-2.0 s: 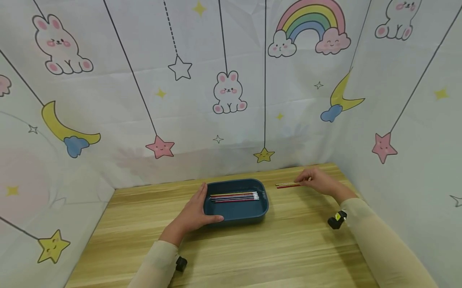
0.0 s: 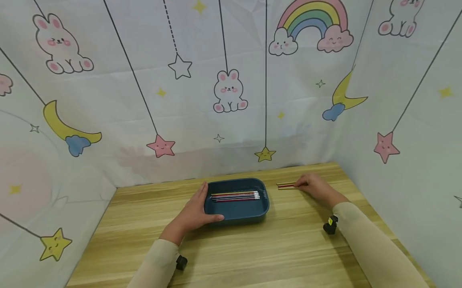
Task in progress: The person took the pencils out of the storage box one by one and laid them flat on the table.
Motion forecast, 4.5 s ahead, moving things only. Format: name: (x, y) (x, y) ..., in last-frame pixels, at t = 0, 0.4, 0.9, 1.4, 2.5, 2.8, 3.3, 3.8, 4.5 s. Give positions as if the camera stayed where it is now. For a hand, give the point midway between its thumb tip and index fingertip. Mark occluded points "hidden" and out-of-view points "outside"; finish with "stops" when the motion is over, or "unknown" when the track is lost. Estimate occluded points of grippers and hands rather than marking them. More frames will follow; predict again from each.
right hand: (290, 187) (290, 186) (291, 186) (289, 184) (252, 186) (243, 190) (234, 195) (230, 197) (227, 199)

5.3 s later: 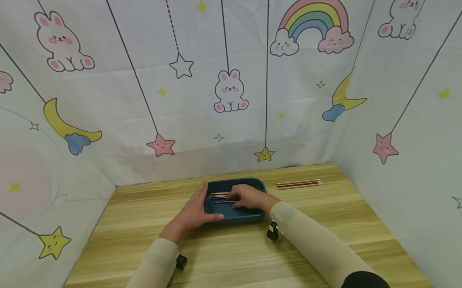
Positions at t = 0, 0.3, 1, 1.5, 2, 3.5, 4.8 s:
pink-red striped pencil: (237, 202) (237, 203) (236, 205) (235, 203) (235, 197) (265, 188) (297, 181)
right hand: (226, 203) (226, 203) (226, 204) (226, 202) (226, 198) (253, 189) (284, 182)

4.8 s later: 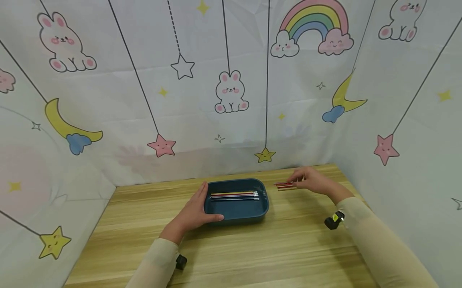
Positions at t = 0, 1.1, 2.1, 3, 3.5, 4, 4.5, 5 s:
pink-red striped pencil: (297, 182) (300, 188) stops
right hand: (284, 183) (289, 188) (289, 190) (289, 188) (276, 185) (254, 186) (236, 193) (226, 197)

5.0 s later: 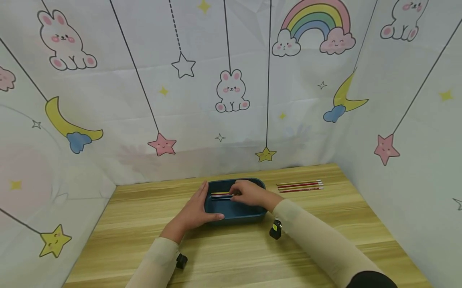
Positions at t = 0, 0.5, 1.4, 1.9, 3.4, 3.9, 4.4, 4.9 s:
dark blue and silver striped pencil: (235, 198) (235, 198) (235, 201) (235, 201) (245, 190) (260, 186) (275, 185) (289, 184)
right hand: (226, 197) (226, 198) (225, 201) (226, 200) (239, 190) (253, 187) (268, 185) (282, 182)

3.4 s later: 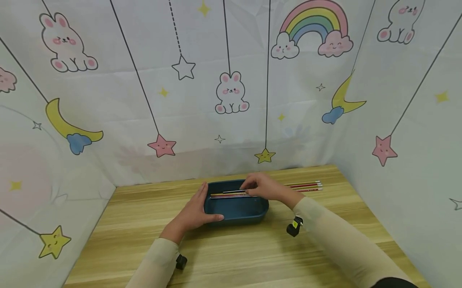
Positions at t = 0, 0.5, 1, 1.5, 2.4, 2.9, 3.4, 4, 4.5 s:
dark blue and silver striped pencil: (245, 190) (259, 187) (274, 186) (288, 184) (299, 186) (301, 190) (303, 192) stops
right hand: (239, 190) (252, 188) (267, 186) (281, 183) (294, 186) (295, 190) stops

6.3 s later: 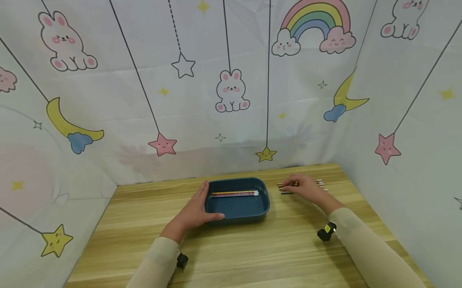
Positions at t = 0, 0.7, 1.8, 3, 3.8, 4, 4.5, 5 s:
right hand: (278, 186) (255, 187) (230, 193) (228, 198) stops

